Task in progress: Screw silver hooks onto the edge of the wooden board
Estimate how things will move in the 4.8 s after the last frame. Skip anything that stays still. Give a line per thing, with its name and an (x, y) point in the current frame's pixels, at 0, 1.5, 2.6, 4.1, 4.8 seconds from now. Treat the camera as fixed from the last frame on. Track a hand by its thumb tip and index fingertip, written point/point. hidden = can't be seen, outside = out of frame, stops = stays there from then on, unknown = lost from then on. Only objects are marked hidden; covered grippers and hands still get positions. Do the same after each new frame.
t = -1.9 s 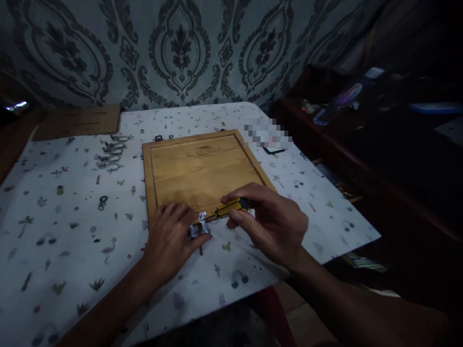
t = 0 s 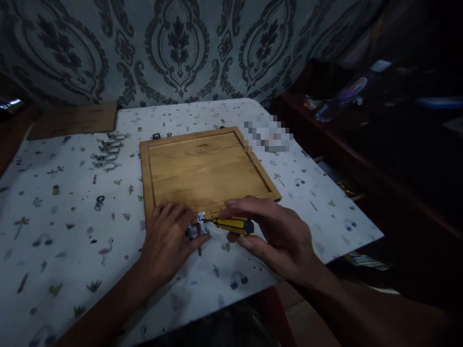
yellow and black screwdriver: (231, 225) (236, 219) (224, 214) (224, 214) (233, 218)
right hand: (232, 239)/(225, 211) (237, 225)/(236, 211) (220, 223)/(213, 207) (218, 222)/(228, 214) (230, 228)/(232, 214)

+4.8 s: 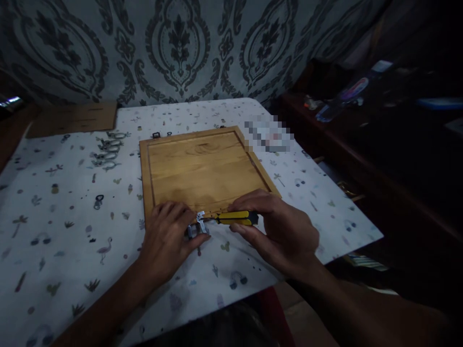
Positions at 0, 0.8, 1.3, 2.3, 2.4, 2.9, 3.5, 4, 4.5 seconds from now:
yellow and black screwdriver: (233, 218) (227, 222) (229, 225) (228, 213) (226, 211) (221, 213) (223, 213) (220, 217) (223, 214)
right hand: (230, 227)/(232, 213) (226, 236)/(219, 216) (222, 238)/(230, 226) (223, 221)/(224, 208) (221, 220)/(221, 206) (226, 221)/(212, 204) (219, 222)/(225, 209) (222, 228)/(211, 205) (222, 225)/(227, 210)

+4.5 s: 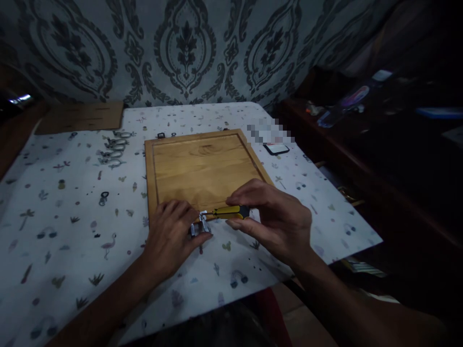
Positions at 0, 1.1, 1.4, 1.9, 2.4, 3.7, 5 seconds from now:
yellow and black screwdriver: (228, 212) (226, 216) (226, 213) (227, 215) (226, 215) (239, 211) (227, 216)
right hand: (226, 222)/(232, 208) (227, 227)/(221, 208) (223, 222)/(229, 209) (224, 223)/(228, 210) (224, 225)/(224, 207) (241, 220)/(245, 199) (226, 226)/(227, 211)

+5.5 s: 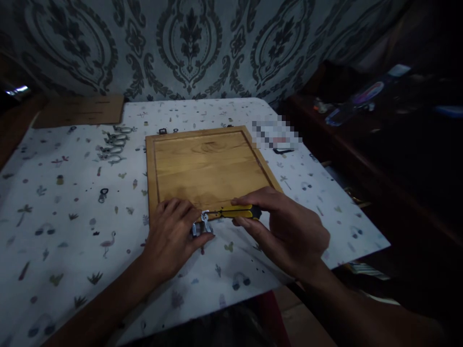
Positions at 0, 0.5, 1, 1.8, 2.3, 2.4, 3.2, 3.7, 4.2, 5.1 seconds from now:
yellow and black screwdriver: (236, 211) (235, 214) (232, 215) (244, 220) (246, 219) (245, 219) (243, 224) (241, 224) (244, 216) (232, 212)
right hand: (235, 219)/(235, 202) (234, 222)/(235, 206) (222, 223)/(239, 217) (244, 225)/(249, 213) (242, 227)/(241, 212) (243, 227)/(242, 213) (240, 232)/(236, 219) (233, 233)/(242, 220) (244, 224)/(251, 212) (236, 223)/(223, 201)

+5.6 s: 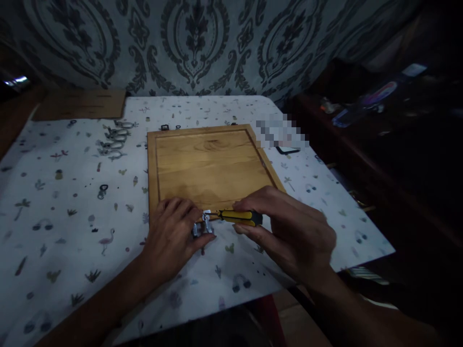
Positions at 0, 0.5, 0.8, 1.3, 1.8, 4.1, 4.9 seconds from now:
yellow and black screwdriver: (237, 216) (237, 215) (237, 214) (249, 220) (248, 220) hidden (261, 220)
right hand: (233, 225)/(229, 211) (232, 224)/(232, 212) (234, 221)/(234, 209) (250, 221)/(244, 210) (247, 225)/(242, 211) unknown

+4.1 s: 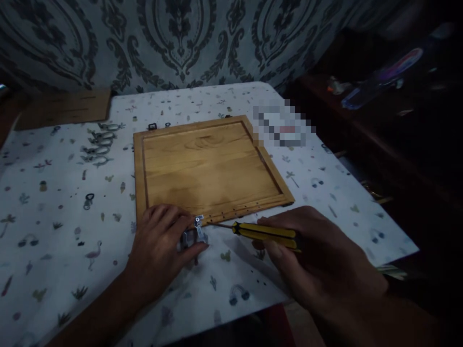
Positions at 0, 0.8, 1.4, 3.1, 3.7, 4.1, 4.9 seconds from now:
yellow and black screwdriver: hidden (249, 235) (235, 239) (253, 239) (237, 235) (228, 234) (244, 240)

